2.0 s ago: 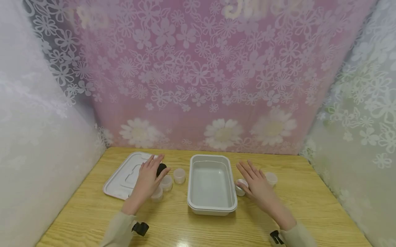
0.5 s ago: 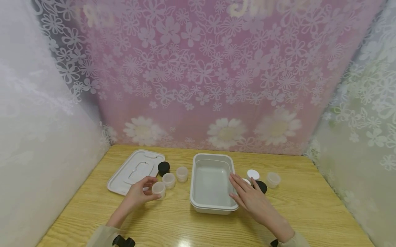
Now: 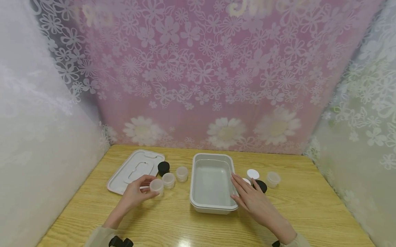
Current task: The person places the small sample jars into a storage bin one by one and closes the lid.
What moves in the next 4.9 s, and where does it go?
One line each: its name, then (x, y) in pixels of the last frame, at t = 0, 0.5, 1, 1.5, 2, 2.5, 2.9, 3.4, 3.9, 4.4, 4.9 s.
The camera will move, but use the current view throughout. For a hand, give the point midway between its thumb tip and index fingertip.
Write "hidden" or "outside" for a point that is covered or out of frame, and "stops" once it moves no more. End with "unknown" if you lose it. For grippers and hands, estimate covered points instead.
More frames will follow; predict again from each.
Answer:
small clear plastic jar: (157, 187) (167, 178) (183, 170) (204, 173) (217, 183) (223, 196) (225, 200) stops
left hand: (162, 185) (173, 176) (189, 168) (210, 173) (222, 184) (227, 196) (231, 199) (230, 182) (215, 168) (184, 158) (175, 171)

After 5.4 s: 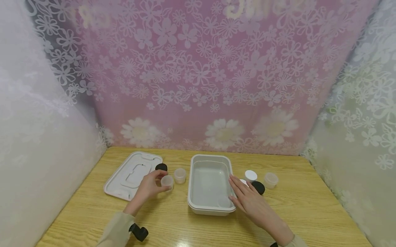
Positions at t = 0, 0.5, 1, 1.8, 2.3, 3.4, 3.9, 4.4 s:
small clear plastic jar: (167, 183) (167, 179) (174, 172) (203, 172) (215, 177) (220, 191) stops
left hand: (174, 180) (174, 177) (180, 170) (210, 171) (222, 175) (223, 182) (224, 184) (221, 173)

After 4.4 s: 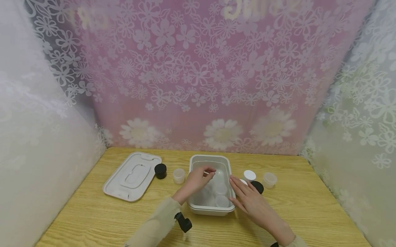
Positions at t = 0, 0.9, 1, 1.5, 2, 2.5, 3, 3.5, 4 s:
small black jar: (160, 171) (160, 171) (160, 171) (160, 171) (161, 170) (166, 162) (182, 158) (201, 159) (211, 161)
left hand: (220, 172) (180, 152) (174, 152) (166, 162) (166, 168) (172, 159) (188, 156) (207, 158) (216, 160)

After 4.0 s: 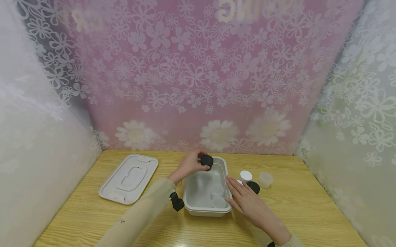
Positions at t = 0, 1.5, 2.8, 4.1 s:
small black jar: (207, 162) (215, 179) stops
left hand: (213, 161) (222, 175) (200, 147) (181, 172)

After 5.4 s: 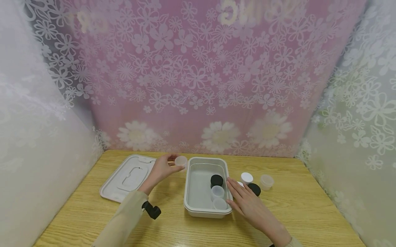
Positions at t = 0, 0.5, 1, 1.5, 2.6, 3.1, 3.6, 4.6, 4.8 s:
small clear plastic jar: (181, 163) (192, 159) (201, 158) (206, 163) (207, 174) (207, 176) (210, 173) (216, 171) (217, 171)
left hand: (186, 161) (198, 156) (206, 157) (212, 163) (211, 175) (206, 169) (207, 170) (215, 169) (213, 162)

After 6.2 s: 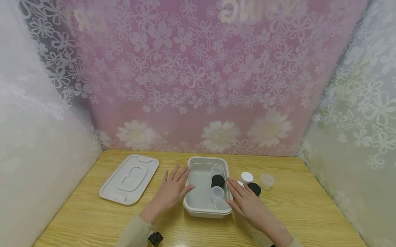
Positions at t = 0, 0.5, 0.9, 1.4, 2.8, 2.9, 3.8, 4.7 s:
small clear plastic jar: (267, 181) (267, 181) (267, 181) (267, 181) (268, 175) (267, 173) (245, 165) (221, 171)
right hand: (231, 191) (231, 191) (232, 189) (263, 170) (270, 173) (269, 172) (248, 162) (225, 168)

